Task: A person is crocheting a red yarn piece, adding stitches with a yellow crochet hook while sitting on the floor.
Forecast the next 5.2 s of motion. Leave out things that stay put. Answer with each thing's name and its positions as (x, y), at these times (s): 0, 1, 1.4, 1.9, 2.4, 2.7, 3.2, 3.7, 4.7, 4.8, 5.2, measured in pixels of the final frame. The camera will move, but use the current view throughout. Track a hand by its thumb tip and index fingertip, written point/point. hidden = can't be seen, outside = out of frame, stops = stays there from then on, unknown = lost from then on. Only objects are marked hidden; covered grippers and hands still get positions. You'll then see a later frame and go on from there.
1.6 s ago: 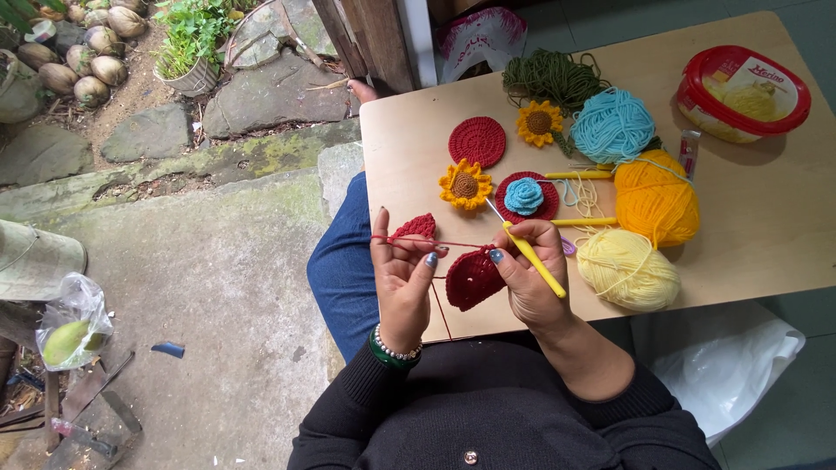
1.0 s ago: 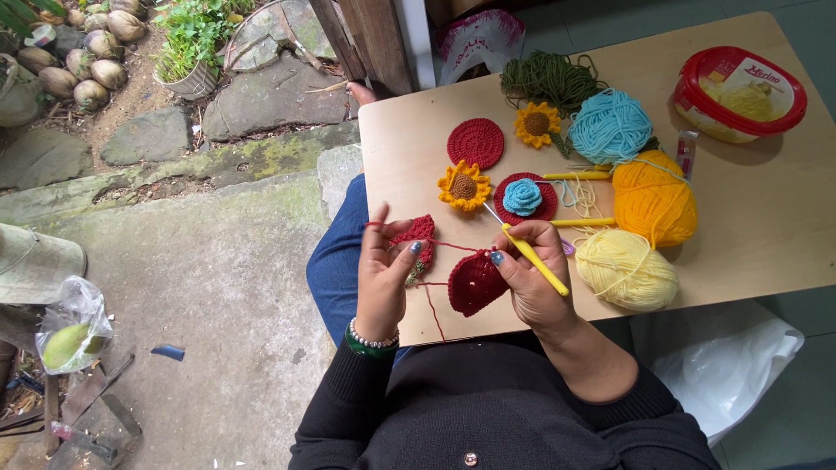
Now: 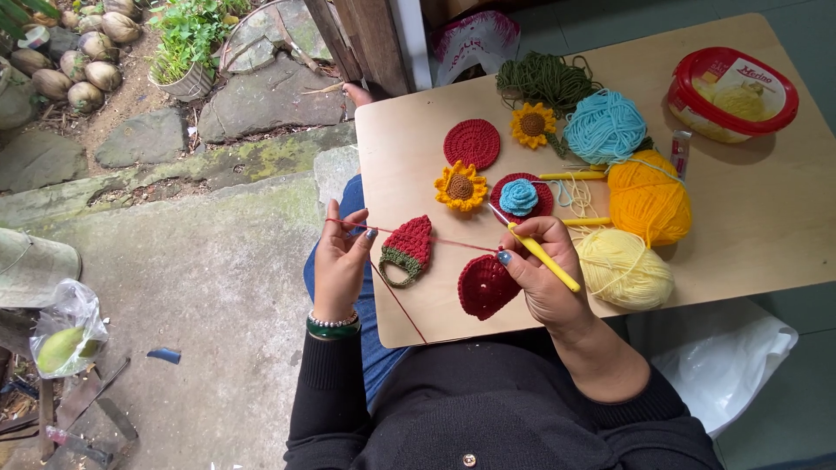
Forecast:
yellow crochet hook: (537, 251) (522, 244) (515, 251) (514, 262) (539, 278) (539, 277) (535, 276) (531, 273) (514, 256) stops
dark red unfinished crochet piece: (487, 285) (490, 296) (467, 276) (463, 280) (462, 279) (463, 291) (462, 290) (454, 275) (466, 284) stops
left hand: (372, 232)/(329, 198) (446, 260)/(460, 271) (473, 283)/(461, 220) (460, 265)/(440, 218) (459, 267)/(447, 231) (456, 266)/(453, 247) (456, 265)/(456, 251) (459, 264)/(461, 252) (465, 271)/(446, 228) (460, 270)/(450, 236) (458, 272)/(454, 235)
right hand: (499, 255)/(519, 231) (484, 263)/(490, 228) (477, 255)/(493, 230) (478, 265)/(492, 241) (518, 279)/(514, 259) (515, 278)/(510, 264) (507, 275)/(505, 264) (498, 271)/(499, 262) (495, 256)/(491, 246) stops

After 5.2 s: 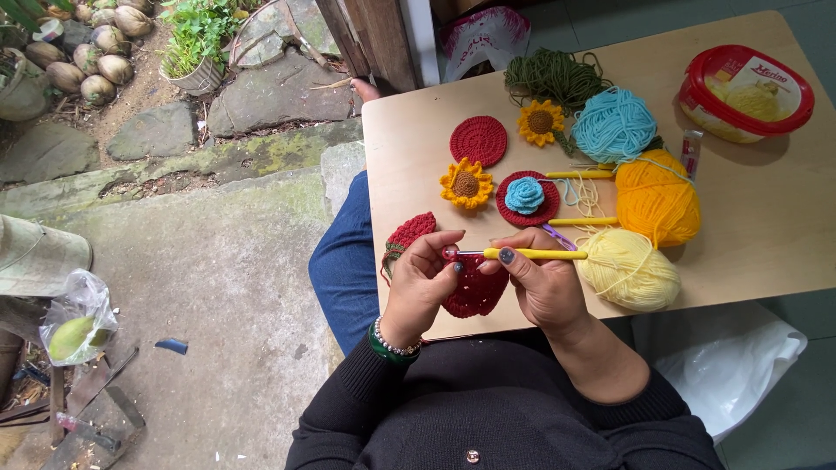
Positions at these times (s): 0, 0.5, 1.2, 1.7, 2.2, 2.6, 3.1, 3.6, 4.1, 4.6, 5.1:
yellow crochet hook: (521, 253) (526, 248) (518, 257) (522, 267) (522, 248) (531, 249) (546, 244) (541, 245) (530, 252) stops
dark red unfinished crochet piece: (474, 286) (474, 278) (470, 280) (470, 277) (471, 278) (480, 271) (491, 266) (488, 274) (481, 280) stops
left hand: (464, 269)/(461, 232) (474, 272)/(455, 219) (477, 283)/(452, 212) (470, 271)/(443, 206) (477, 276)/(465, 233) (483, 271)/(477, 226) (471, 261)/(491, 218) (493, 255)/(488, 209) (491, 258)/(481, 214) (486, 263)/(457, 193) (485, 258)/(469, 229)
right hand: (505, 253)/(498, 244) (519, 244)/(506, 233) (518, 259)/(498, 238) (509, 266)/(496, 247) (530, 246)/(510, 236) (532, 248)/(516, 235) (542, 244)/(527, 230) (541, 244)/(528, 229) (533, 253)/(520, 236) (540, 246)/(522, 235) (535, 255)/(516, 241)

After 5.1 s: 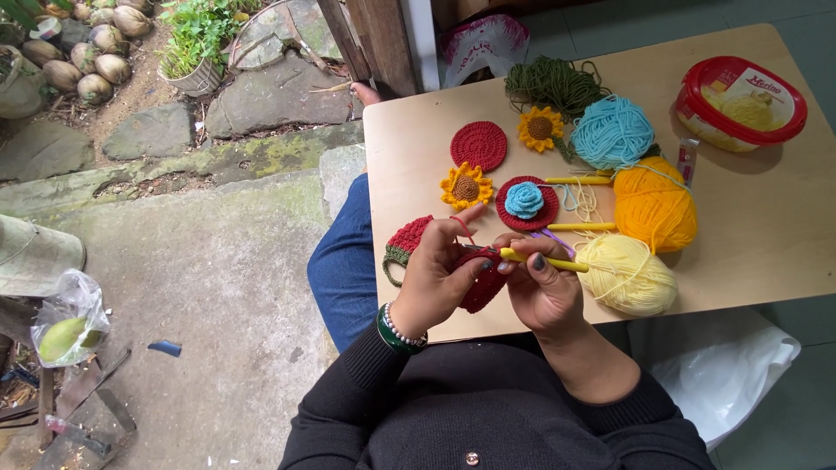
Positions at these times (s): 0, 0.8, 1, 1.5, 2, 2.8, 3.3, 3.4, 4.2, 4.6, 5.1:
dark red unfinished crochet piece: (479, 278) (485, 281) (487, 288) (487, 289) (487, 294) (492, 293) (490, 291) (490, 291) (495, 290) (489, 288) (483, 268)
left hand: (487, 260)/(472, 231) (490, 264)/(476, 193) (486, 274)/(480, 196) (472, 299)/(481, 206) (461, 279)/(486, 199) (488, 318)/(481, 157) (472, 263)/(488, 173) (469, 262)/(483, 176) (451, 271)/(468, 190) (490, 270)/(437, 196) (495, 276)/(444, 198)

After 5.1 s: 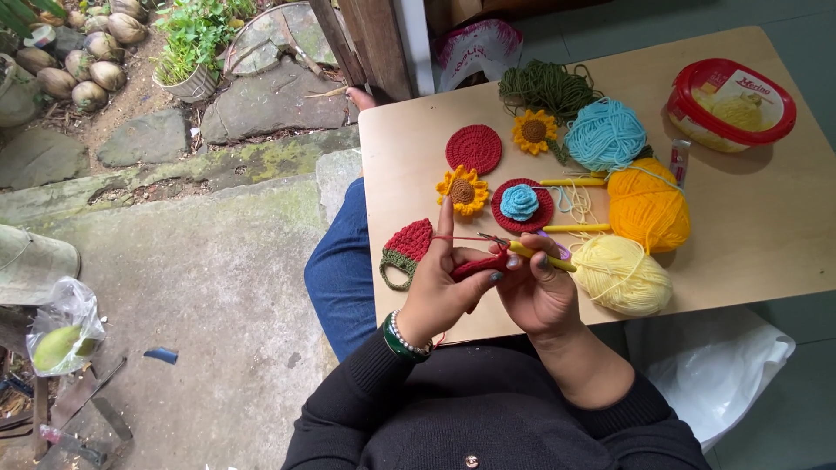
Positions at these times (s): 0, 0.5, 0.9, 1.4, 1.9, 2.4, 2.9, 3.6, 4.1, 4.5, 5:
yellow crochet hook: (533, 253) (543, 258) (538, 268) (567, 275) (557, 271) (520, 262) (520, 250) (549, 270) (546, 265) (514, 305) (513, 312)
dark red unfinished crochet piece: (479, 269) (478, 289) (478, 291) (477, 284) (479, 304) (474, 279) (479, 266) (471, 294) (470, 288) (477, 268) (461, 292)
left hand: (492, 276)/(440, 200) (484, 280)/(444, 195) (490, 280)/(446, 194) (476, 283)/(455, 200) (472, 269)/(464, 205) (478, 255)/(471, 249) (474, 267)/(437, 208) (471, 284)/(448, 204) (465, 278)/(438, 196) (474, 271)/(426, 196) (456, 278)/(435, 201)
right hand: (542, 256)/(529, 239) (555, 253)/(531, 247) (543, 269)/(521, 264) (557, 277)/(533, 274) (561, 273)/(533, 270) (525, 258)/(507, 248) (524, 249)/(517, 233) (547, 271)/(532, 271) (544, 266)/(530, 263) (494, 296)/(487, 281) (500, 309)/(480, 307)

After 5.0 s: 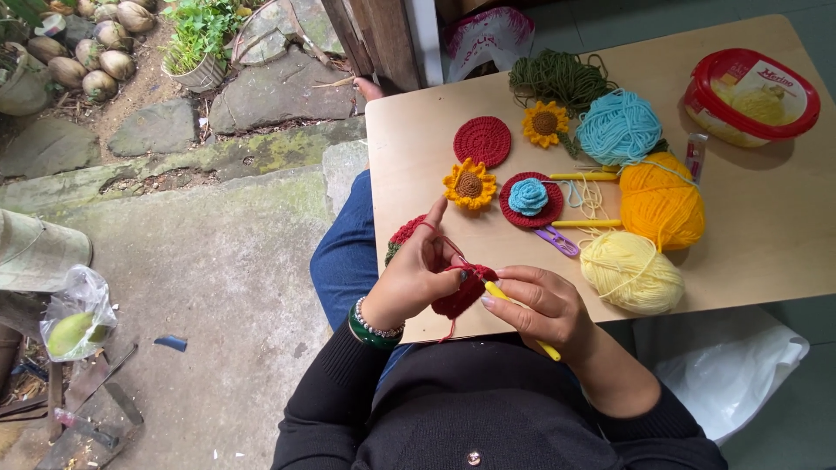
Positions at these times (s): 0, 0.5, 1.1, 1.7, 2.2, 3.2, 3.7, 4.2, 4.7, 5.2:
yellow crochet hook: (515, 311) (541, 301) (527, 259) (521, 253) (524, 230) (532, 254) (529, 258) (514, 291) (519, 304) (503, 300)
dark red unfinished crochet piece: (464, 290) (463, 266) (472, 287) (478, 286) (479, 279) (496, 276) (490, 284) (471, 332) (466, 341) (455, 336)
left hand: (458, 275)/(438, 197) (456, 266)/(448, 192) (475, 273)/(453, 197) (485, 274)/(445, 197) (488, 297)/(472, 203) (440, 283)/(490, 231) (391, 235)/(479, 221) (412, 305)/(499, 245) (366, 258)/(488, 252) (417, 363)/(443, 227)
right hand: (502, 307)/(481, 305) (517, 302)/(509, 290) (522, 255)/(508, 248) (510, 250)/(498, 242) (513, 229)/(498, 224) (514, 259)/(499, 251) (512, 261)/(498, 251) (511, 298)/(493, 296) (513, 315)/(496, 312) (497, 311)/(478, 306)

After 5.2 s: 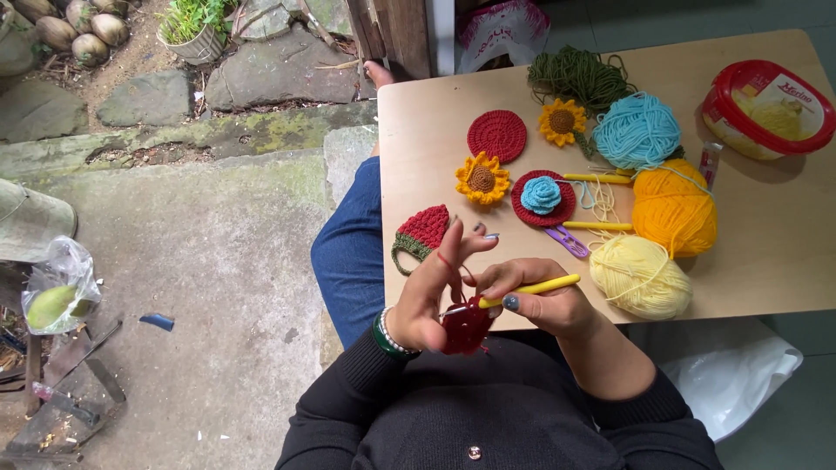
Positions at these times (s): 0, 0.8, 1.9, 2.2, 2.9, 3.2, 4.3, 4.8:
yellow crochet hook: (515, 295) (521, 305) (529, 258) (522, 259) (475, 293) (394, 329) (508, 268) (513, 260)
dark red unfinished crochet piece: (464, 328) (456, 326) (474, 282) (460, 265) (456, 303) (435, 333) (467, 297) (459, 283)
left hand: (428, 353)/(459, 217) (395, 284)/(497, 228) (476, 273)/(447, 201) (472, 263)/(442, 198) (442, 270)/(442, 199) (398, 290)/(422, 207) (457, 267)/(437, 201) (469, 273)/(442, 199)
right hand: (508, 305)/(489, 299) (512, 316)/(495, 306) (524, 260)/(508, 250) (509, 260)/(495, 250) (502, 291)/(489, 224) (459, 298)/(448, 293) (444, 312)/(443, 303) (518, 262)/(500, 244)

